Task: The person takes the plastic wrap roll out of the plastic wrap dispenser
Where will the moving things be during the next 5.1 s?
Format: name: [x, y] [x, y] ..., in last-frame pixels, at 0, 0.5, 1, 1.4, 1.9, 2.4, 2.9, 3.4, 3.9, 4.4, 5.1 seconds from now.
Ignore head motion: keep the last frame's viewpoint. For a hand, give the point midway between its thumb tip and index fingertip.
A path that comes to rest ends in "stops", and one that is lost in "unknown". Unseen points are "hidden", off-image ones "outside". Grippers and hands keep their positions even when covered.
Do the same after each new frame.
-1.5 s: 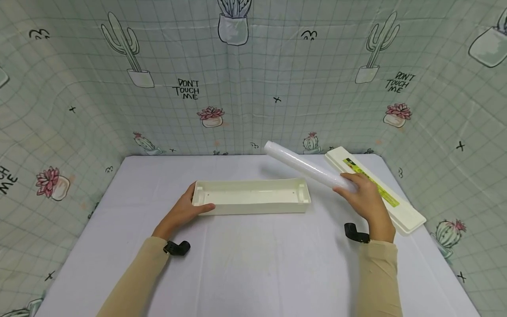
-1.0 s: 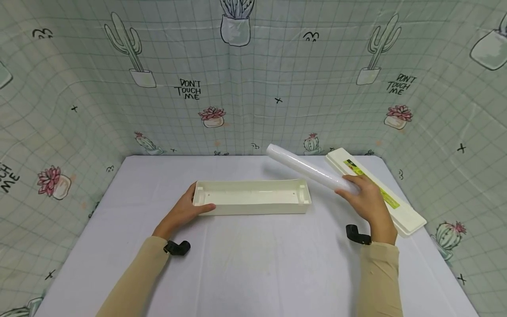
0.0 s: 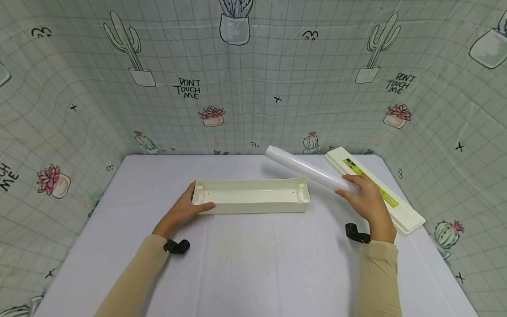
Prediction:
white plastic wrap roll: [312, 170] [314, 169] [317, 169] [320, 169] [322, 170] [324, 172] [326, 173] [326, 175] stops
right hand: [340, 184] [341, 183] [343, 183] [346, 184] [347, 186] [349, 187] stops

